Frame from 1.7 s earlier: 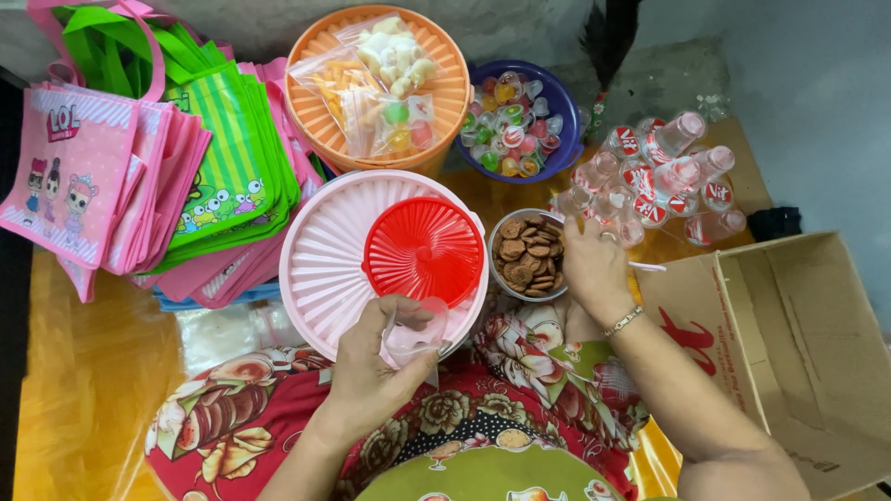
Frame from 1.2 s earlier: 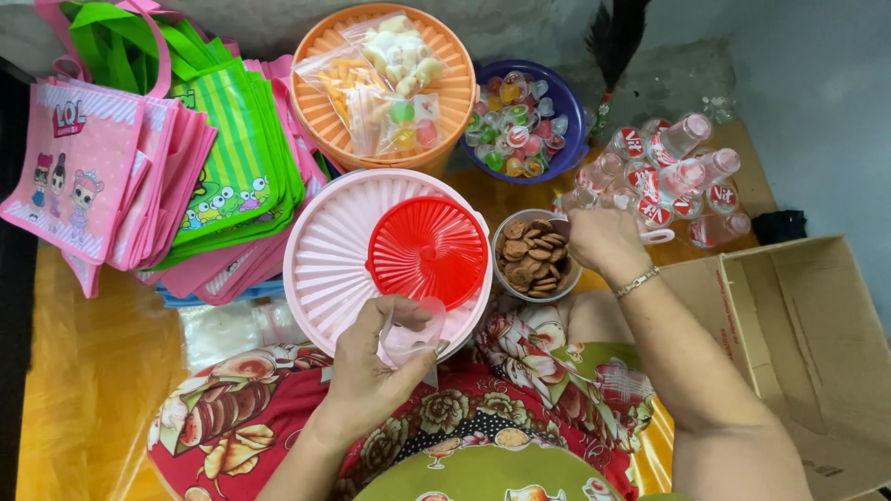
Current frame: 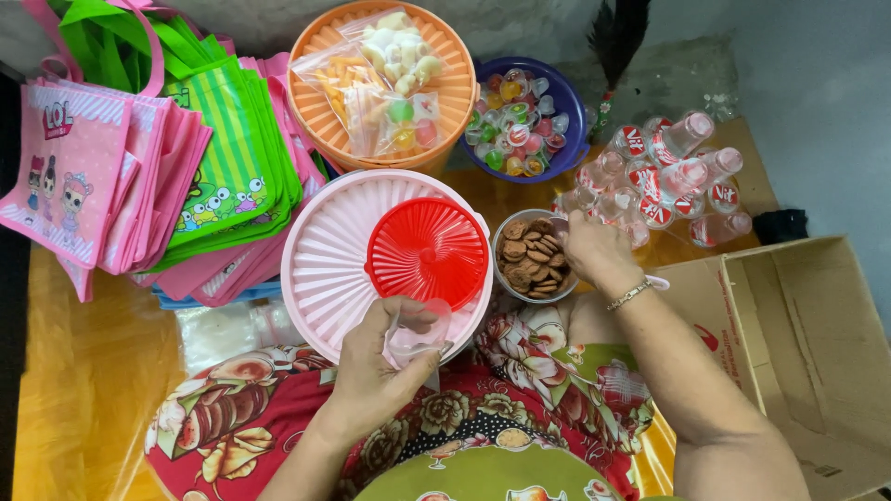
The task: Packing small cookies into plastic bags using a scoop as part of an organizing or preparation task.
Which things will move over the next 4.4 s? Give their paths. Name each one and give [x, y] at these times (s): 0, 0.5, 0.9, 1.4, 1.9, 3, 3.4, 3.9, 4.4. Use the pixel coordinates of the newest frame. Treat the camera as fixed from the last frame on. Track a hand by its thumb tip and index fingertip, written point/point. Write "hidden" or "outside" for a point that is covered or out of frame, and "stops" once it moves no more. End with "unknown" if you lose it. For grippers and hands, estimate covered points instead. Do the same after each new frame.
pink plastic scoop: [560, 230] [563, 235] [563, 233] [565, 234] [568, 231] [524, 251] [503, 222] [556, 263] [584, 286]
small clear zip bag: [418, 338] [418, 340] [420, 341] [424, 342] [422, 342] [488, 292] [462, 288] [454, 264] [472, 260]
left hand: [435, 349]/[425, 314] [435, 350]/[425, 315] [435, 354]/[425, 317] [440, 353]/[432, 318] [440, 353]/[433, 318] [502, 318]/[474, 278] [492, 290]/[455, 252] [467, 260]/[415, 220] [494, 316]/[484, 281]
right hand: [561, 232]/[577, 236] [570, 234]/[570, 227] [560, 249]/[580, 219] [556, 243]/[585, 219] [560, 237]/[586, 222] [512, 277]/[545, 241] [489, 280]/[508, 181] [499, 280]/[501, 258] [518, 292]/[519, 279]

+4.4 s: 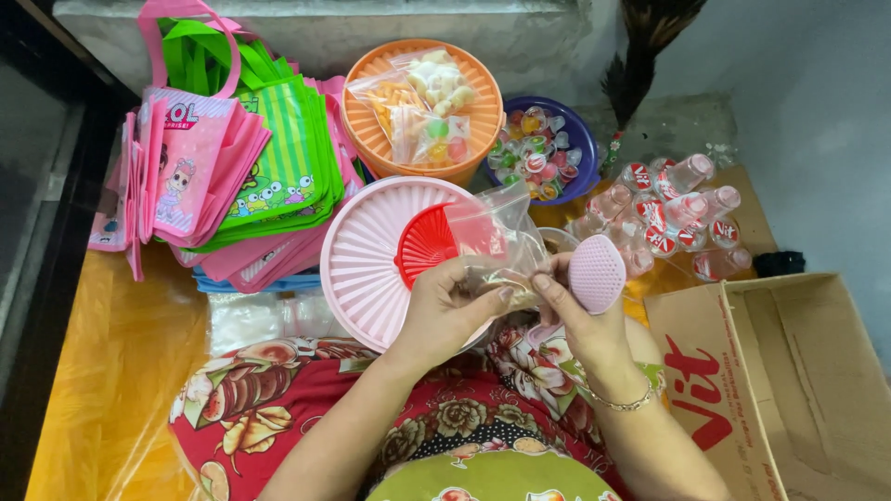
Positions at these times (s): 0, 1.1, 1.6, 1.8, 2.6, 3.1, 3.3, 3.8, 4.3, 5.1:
pink plastic scoop: [596, 276] [577, 271] [598, 266] [587, 265] [573, 257] [573, 259] [573, 262] [574, 280] [522, 314] [584, 259]
small clear zip bag: [498, 248] [508, 287] [503, 274] [508, 272] [498, 257] [500, 259] [497, 263] [499, 275] [482, 289] [443, 289]
left hand: [516, 294]/[508, 265] [492, 319]/[490, 271] [477, 293]/[475, 278] [502, 322]/[486, 267] [482, 276]/[471, 261] [478, 280]/[470, 265] [473, 274]/[469, 263] [473, 283]/[464, 266] [525, 341]/[475, 238] [475, 300]/[446, 274]
right hand: [537, 278]/[538, 269] [533, 274]/[540, 270] [545, 264]/[559, 272] [544, 263]/[555, 268] [535, 261]/[540, 267] [541, 256]/[548, 260] [539, 263]/[544, 264] [533, 274]/[538, 279] [491, 312]/[497, 308] [604, 277]/[603, 259]

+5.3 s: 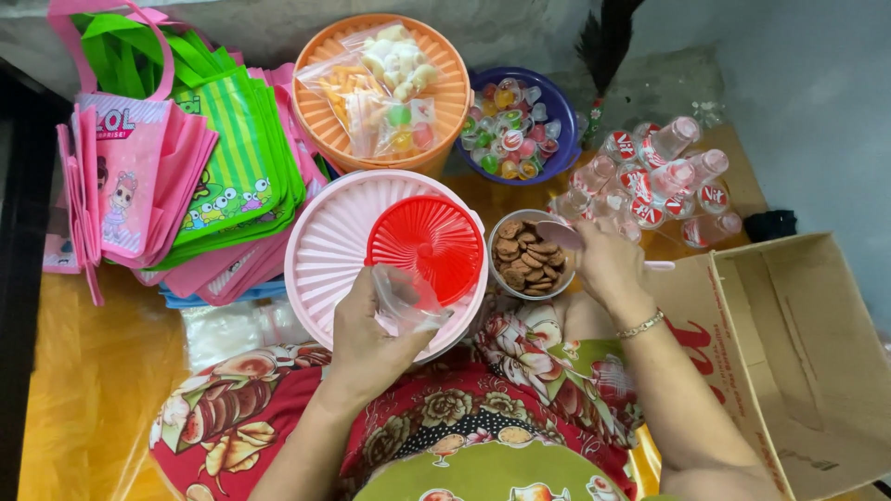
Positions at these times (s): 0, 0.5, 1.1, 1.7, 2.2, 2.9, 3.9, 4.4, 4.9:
pink plastic scoop: [562, 235] [553, 238] [554, 242] [551, 247] [551, 242] [559, 240] [455, 251] [441, 243] [470, 247]
small clear zip bag: [406, 302] [402, 306] [405, 310] [403, 312] [407, 312] [439, 295] [434, 271] [425, 275] [422, 261]
left hand: [440, 317]/[409, 285] [426, 317]/[402, 293] [431, 319]/[410, 302] [441, 326]/[421, 306] [437, 322]/[420, 303] [472, 310]/[424, 276] [462, 276]/[422, 272] [449, 279]/[418, 265] [450, 252]/[421, 249]
right hand: [579, 252]/[571, 230] [560, 246]/[561, 242] [562, 251]/[560, 245] [563, 251]/[561, 245] [549, 254]/[565, 231] [548, 248]/[576, 238] [451, 270]/[482, 245] [448, 279]/[463, 218] [437, 281]/[441, 256]

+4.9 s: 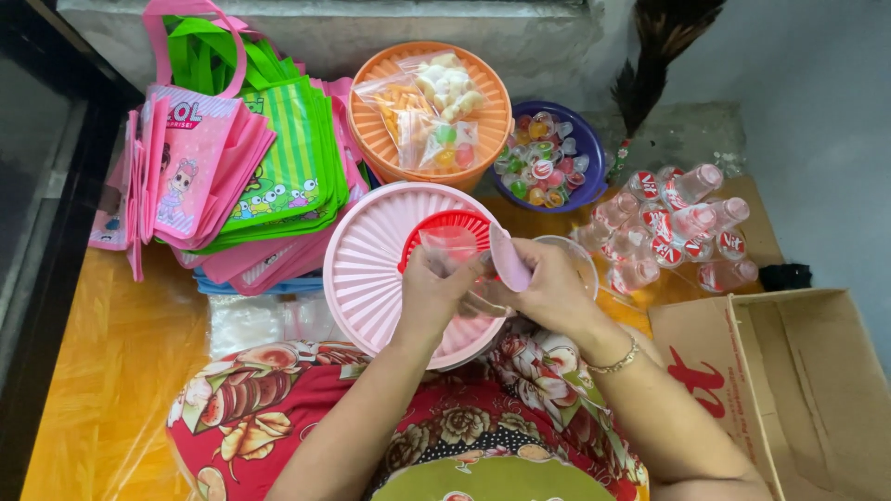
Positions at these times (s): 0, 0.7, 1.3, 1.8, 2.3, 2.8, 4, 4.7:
pink plastic scoop: [510, 259] [580, 255] [577, 280] [552, 304] [554, 296] [551, 303] [559, 278] [556, 281]
small clear zip bag: [461, 269] [496, 258] [501, 285] [502, 317] [501, 321] [502, 300] [477, 304] [483, 309]
left hand: [487, 263]/[458, 258] [498, 308]/[493, 279] [495, 308]/[495, 287] [495, 323]/[492, 323] [494, 337]/[493, 323] [540, 341]/[483, 260] [489, 338]/[454, 307] [501, 346]/[462, 316]
right hand: [476, 288]/[481, 265] [519, 273]/[527, 257] [526, 292]/[533, 281] [532, 301]/[535, 286] [522, 303]/[533, 300] [518, 295]/[535, 303] [575, 284]/[578, 276] [550, 295]/[573, 288]

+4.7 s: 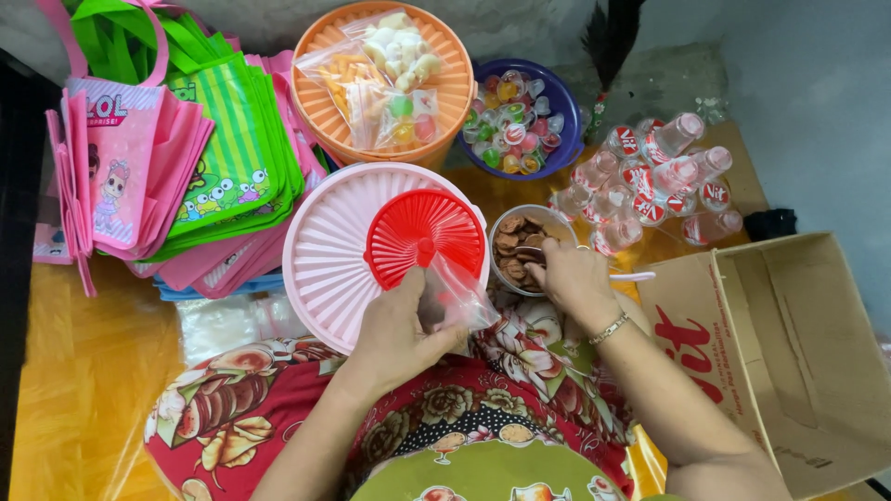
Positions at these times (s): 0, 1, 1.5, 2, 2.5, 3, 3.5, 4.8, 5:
pink plastic scoop: [535, 255] [508, 265] [492, 261] [479, 268] [486, 252] [506, 225] [496, 231] [494, 217] [592, 216]
small clear zip bag: [454, 296] [447, 287] [437, 284] [442, 283] [434, 277] [440, 279] [432, 282] [401, 296] [417, 300]
small red ribbed lid: [426, 244] [426, 244] [426, 244] [426, 244] [426, 244] [426, 244] [426, 244] [435, 249] [489, 250]
left hand: [475, 334]/[433, 305] [461, 302]/[425, 287] [441, 293]/[412, 282] [446, 302]/[419, 283] [462, 296]/[425, 288] [442, 323]/[440, 280] [442, 315]/[445, 290] [411, 307]/[414, 291] [427, 304]/[431, 290]
right hand: [529, 270]/[553, 260] [492, 281]/[524, 261] [473, 275]/[511, 257] [467, 290]/[516, 269] [466, 292]/[463, 231] [485, 268]/[489, 222] [468, 272]/[456, 214] [470, 236]/[501, 237] [536, 220]/[541, 212]

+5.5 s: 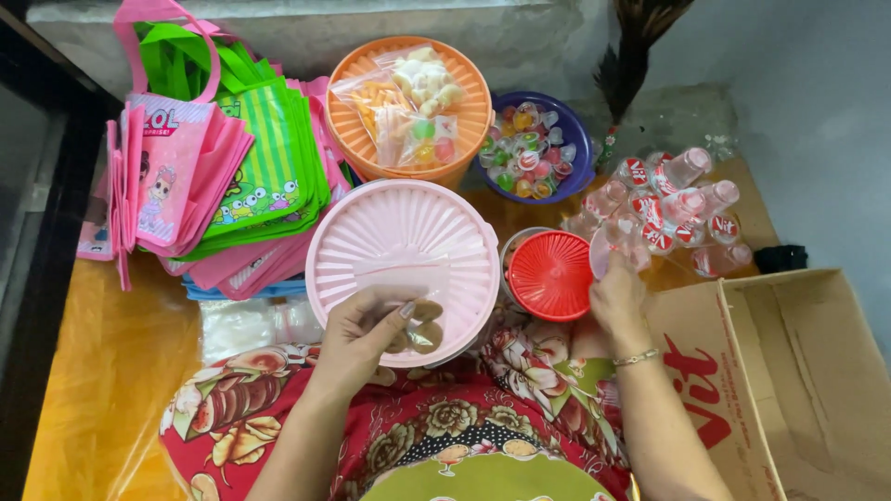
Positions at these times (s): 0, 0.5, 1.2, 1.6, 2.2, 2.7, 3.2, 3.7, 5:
pink plastic scoop: [601, 255] [563, 256] [513, 278] [511, 258] [544, 234] [525, 247] stops
small clear zip bag: [414, 306] [405, 314] [404, 314] [401, 315] [426, 306] [458, 329] [451, 339] [449, 340] [452, 331]
small red ribbed lid: [553, 274] [539, 269] [539, 262] [541, 256] [525, 262] stops
left hand: [410, 308]/[416, 291] [407, 314]/[413, 301] [405, 313]/[409, 302] [401, 318]/[406, 312] [438, 318]/[433, 291] [451, 336]/[467, 322] [426, 345]/[439, 337] [444, 348]/[440, 345] [441, 324]/[446, 327]
right hand: [601, 286]/[607, 268] [577, 284]/[583, 259] [505, 307]/[517, 245] [493, 283]/[533, 231] [538, 260]/[554, 242] [497, 302]/[486, 283] [491, 323]/[480, 323] [473, 331]/[473, 331] [463, 323]/[473, 327]

